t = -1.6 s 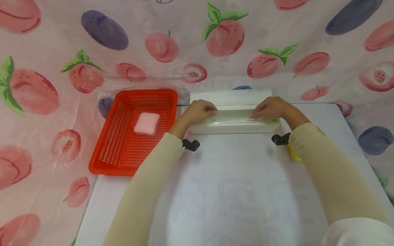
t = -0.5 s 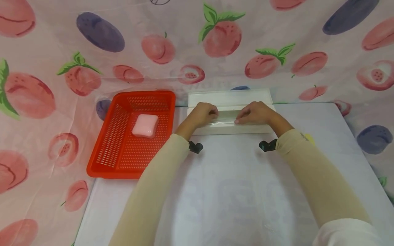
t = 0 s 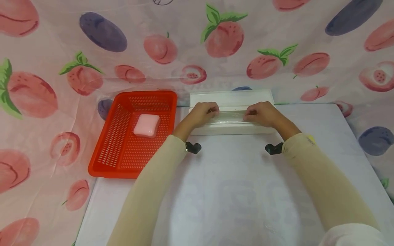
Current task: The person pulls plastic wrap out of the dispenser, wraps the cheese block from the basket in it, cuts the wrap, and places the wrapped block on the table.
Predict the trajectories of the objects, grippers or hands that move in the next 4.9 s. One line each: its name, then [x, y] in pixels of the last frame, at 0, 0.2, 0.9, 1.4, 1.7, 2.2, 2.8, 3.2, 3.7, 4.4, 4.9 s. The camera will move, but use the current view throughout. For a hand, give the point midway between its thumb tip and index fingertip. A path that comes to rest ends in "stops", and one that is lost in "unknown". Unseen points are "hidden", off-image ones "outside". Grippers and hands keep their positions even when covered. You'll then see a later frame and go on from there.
clear plastic wrap sheet: [231, 116] [233, 115] [232, 115] [233, 116] [233, 115] [232, 116] [232, 114] [233, 112] [235, 110] [235, 108] [236, 105]
left hand: [219, 114] [220, 114] [216, 112] [210, 114] [209, 113] [207, 112] [207, 111] [206, 109] [204, 109] [201, 100] [202, 96]
right hand: [245, 119] [249, 116] [250, 113] [257, 118] [259, 116] [258, 120] [261, 108] [261, 108] [267, 109] [270, 106] [273, 102]

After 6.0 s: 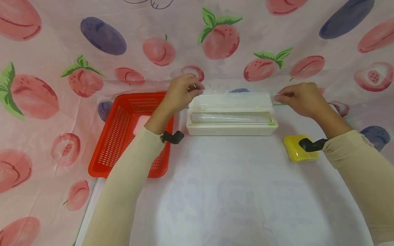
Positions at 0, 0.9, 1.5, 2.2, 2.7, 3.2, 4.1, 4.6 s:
clear plastic wrap sheet: [236, 102] [235, 97] [236, 94] [236, 90] [236, 88] [236, 84] [239, 77] [240, 75]
left hand: [204, 91] [196, 87] [195, 82] [194, 73] [192, 68] [191, 63] [191, 53] [192, 49]
right hand: [276, 99] [280, 85] [285, 77] [288, 71] [292, 63] [296, 55] [304, 44] [305, 39]

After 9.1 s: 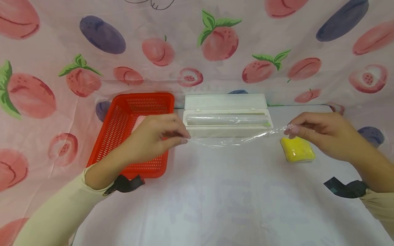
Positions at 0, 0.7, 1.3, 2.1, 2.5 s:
clear plastic wrap sheet: [233, 134] [232, 158] [231, 165] [232, 107] hidden
left hand: [188, 142] [192, 183] [192, 192] [183, 104] unknown
right hand: [290, 133] [280, 179] [273, 187] [298, 100] unknown

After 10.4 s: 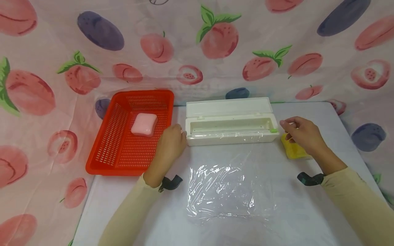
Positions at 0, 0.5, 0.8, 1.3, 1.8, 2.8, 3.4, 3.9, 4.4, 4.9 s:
clear plastic wrap sheet: [231, 182] [231, 182] [230, 176] [226, 166] stops
white plastic wrap dispenser: [232, 128] [232, 127] [231, 121] [227, 113] stops
left hand: [185, 133] [187, 122] [186, 117] [186, 114] [188, 118] [173, 161] [125, 137] [125, 124] [136, 121] [140, 124]
right hand: [281, 124] [275, 120] [273, 117] [269, 109] [268, 110] [249, 150] [258, 184] [267, 193] [270, 193] [271, 193]

